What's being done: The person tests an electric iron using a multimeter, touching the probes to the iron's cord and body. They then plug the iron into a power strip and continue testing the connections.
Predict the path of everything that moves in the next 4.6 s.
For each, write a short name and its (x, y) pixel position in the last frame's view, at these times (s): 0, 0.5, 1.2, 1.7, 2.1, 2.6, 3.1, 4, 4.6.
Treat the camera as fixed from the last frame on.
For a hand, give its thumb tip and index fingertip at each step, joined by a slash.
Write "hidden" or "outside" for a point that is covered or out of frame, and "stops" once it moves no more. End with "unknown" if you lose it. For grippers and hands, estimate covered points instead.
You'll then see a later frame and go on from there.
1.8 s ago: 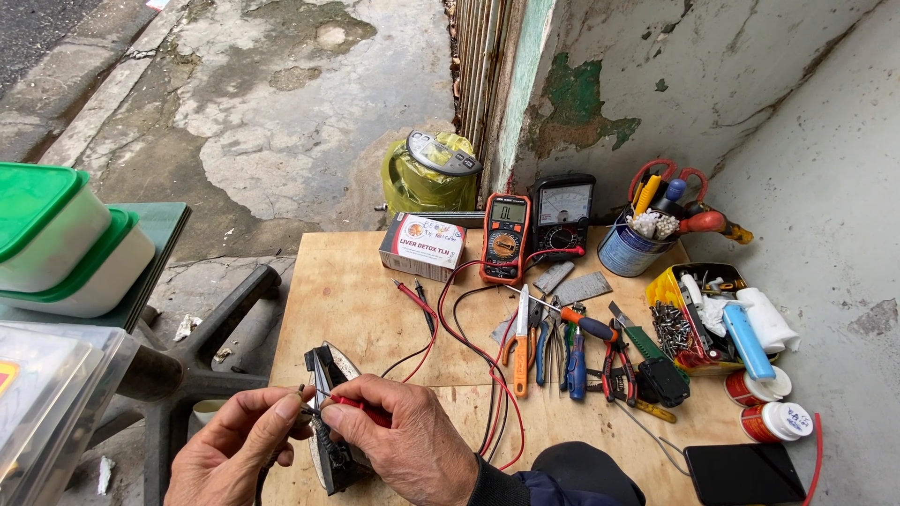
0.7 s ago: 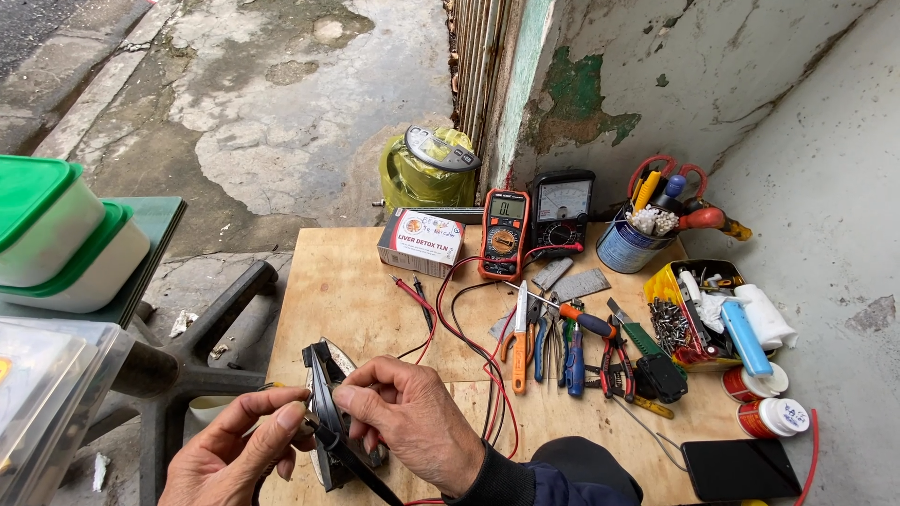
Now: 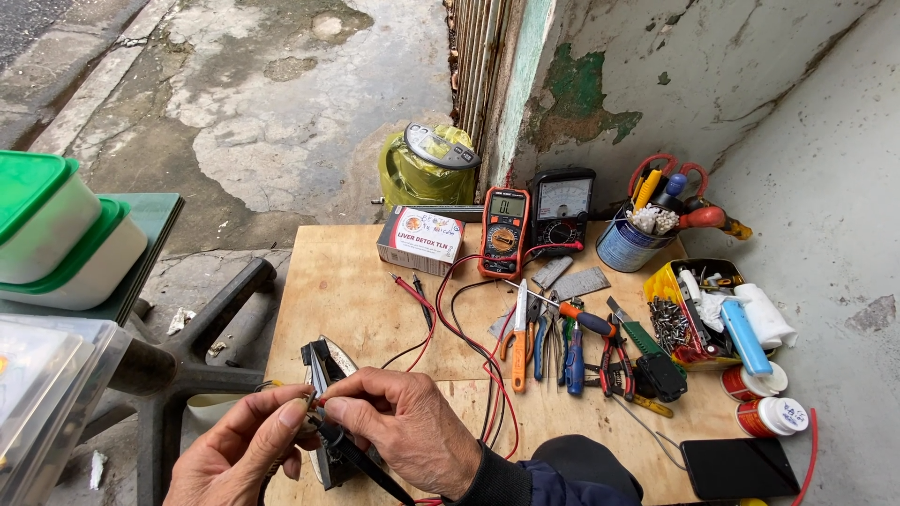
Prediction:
power plug with dark cord: (305, 416) (303, 421) (291, 417) (296, 409) (291, 417) (255, 439) (231, 460) (249, 442) (256, 445)
red and black multimeter probes: (354, 453) (355, 456) (353, 418) (355, 413) (352, 421) (331, 449) (310, 473) (320, 459) (328, 463)
left hand: (294, 413)/(309, 394) (291, 415)/(304, 403) (278, 407)/(292, 394) (285, 409)/(293, 380) (280, 420)/(291, 396) (247, 439)/(264, 424) (225, 457)/(239, 445) (243, 441)/(254, 425) (250, 443)/(261, 425)
right hand: (330, 407)/(323, 413) (324, 410)/(321, 409) (310, 431)/(311, 414) (315, 419)/(316, 408) (308, 430)/(309, 410) (377, 350)/(375, 358) (350, 398)/(339, 368) (351, 404)/(340, 374) (351, 406)/(336, 373)

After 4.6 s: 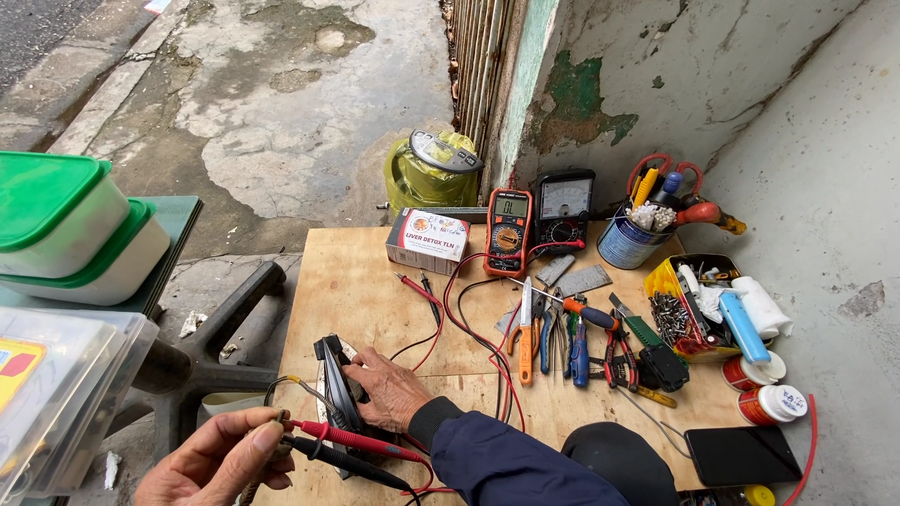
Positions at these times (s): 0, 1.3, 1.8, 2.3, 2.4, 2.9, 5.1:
power plug with dark cord: (278, 433) (290, 431) (290, 429) (292, 428) (290, 430) (288, 431) (281, 412)
red and black multimeter probes: (347, 450) (356, 448) (355, 447) (357, 446) (354, 448) (353, 452) (342, 427)
black and silver iron: (339, 401) (337, 400) (337, 399) (337, 400) (335, 400) (335, 400) (350, 386)
left hand: (273, 430)/(283, 414) (285, 432)/(293, 416) (285, 431)/(292, 416) (286, 433)/(293, 416) (284, 431)/(292, 415) (282, 432)/(290, 416) (276, 405)/(279, 399)
right hand: (364, 402)/(348, 370) (367, 398)/(348, 371) (367, 396)/(342, 369) (366, 399)/(340, 370) (361, 403)/(339, 373) (367, 401)/(338, 370) (401, 325)/(406, 322)

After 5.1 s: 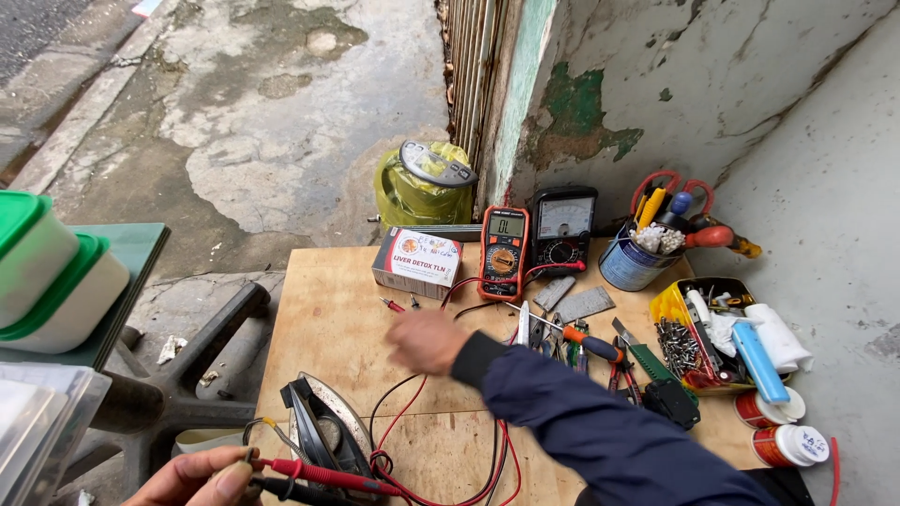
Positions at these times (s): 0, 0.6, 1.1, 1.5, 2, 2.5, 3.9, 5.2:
power plug with dark cord: (249, 469) (236, 487) (243, 489) (246, 485) stops
red and black multimeter probes: (318, 484) outside outside stops
black and silver iron: (328, 434) (313, 454) stops
left hand: (244, 463)/(248, 453) (232, 486)/(242, 471) (240, 486)/(249, 474) (242, 485)/(252, 472) (240, 487)/(252, 473) (242, 485)/(253, 473) (240, 489)/(254, 473) (245, 493)/(256, 477)
right hand: (389, 356)/(395, 352) (345, 427)/(326, 405) (349, 439)/(329, 409) (347, 438)/(326, 406) (344, 434)/(331, 410) (351, 439)/(322, 406) (348, 440)/(325, 412) (344, 433)/(331, 412)

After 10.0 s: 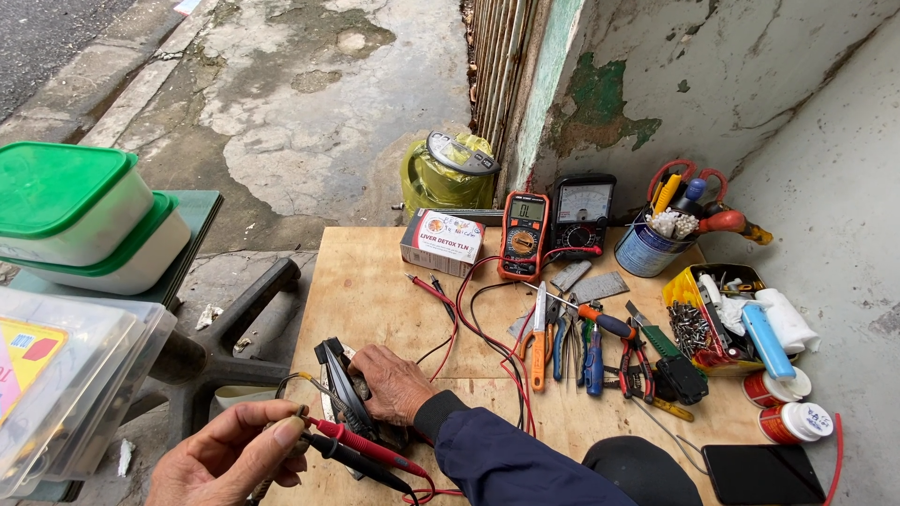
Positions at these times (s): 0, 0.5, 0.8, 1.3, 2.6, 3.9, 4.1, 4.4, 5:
power plug with dark cord: (300, 424) (300, 424) (299, 425) (301, 422) (216, 391) (435, 330) (430, 323) (415, 320) (437, 329)
red and black multimeter probes: (360, 450) (360, 449) (360, 451) (373, 440) (444, 313) stops
black and silver iron: (346, 401) (346, 400) (346, 401) (350, 401) (362, 420) stops
left hand: (293, 427)/(301, 415) (294, 427)/(302, 415) (293, 427)/(304, 414) (300, 420)/(304, 414) (211, 376)/(236, 375) (446, 334)/(453, 326) (442, 314)/(448, 322) (429, 311)/(432, 318) (457, 320)/(454, 332)
right hand: (361, 398)/(357, 375) (362, 399)/(356, 376) (373, 400)/(352, 373) (364, 400)/(352, 375) (428, 352)/(449, 351) outside outside outside outside

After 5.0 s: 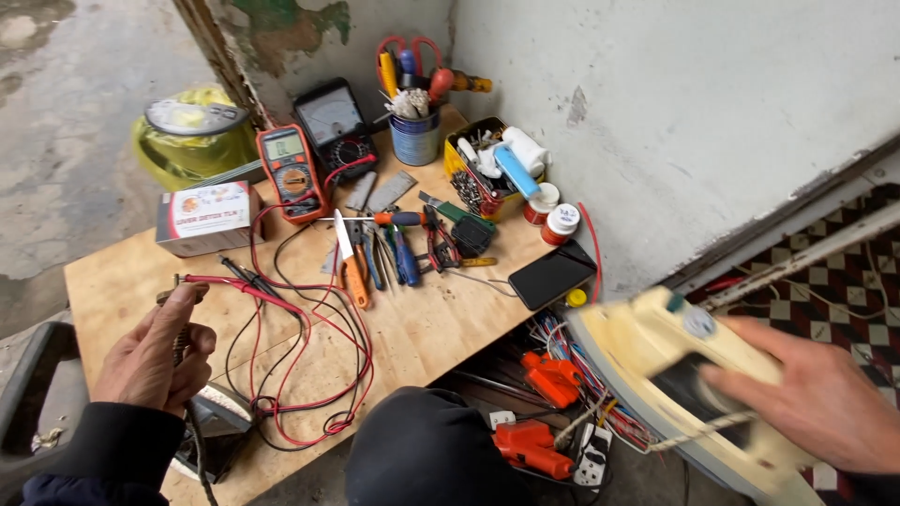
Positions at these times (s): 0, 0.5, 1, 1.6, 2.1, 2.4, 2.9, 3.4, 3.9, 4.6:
power plug with dark cord: (180, 299) (122, 334) (122, 334) (167, 322) (140, 333) (152, 328) (142, 336) (141, 339) (147, 345) (163, 345)
cream-colored iron: (692, 394) (477, 342) (443, 279) (453, 276) stops
left hand: (194, 280)/(209, 294) (121, 316)/(156, 324) (126, 319)/(154, 322) (169, 302)/(196, 312) (146, 313)/(180, 321) (158, 309)/(188, 318) (149, 318)/(180, 323) (148, 322)/(180, 325) (158, 326)/(185, 330) (162, 327)/(197, 334)
right hand: (706, 376)/(700, 322) (481, 324)/(478, 296) (444, 264)/(452, 237) (654, 468)/(645, 480) (604, 469)/(604, 456) (595, 447)/(610, 464) (596, 438)/(609, 447) (605, 473)/(603, 454) (600, 458)/(602, 446) (627, 433)/(613, 441)

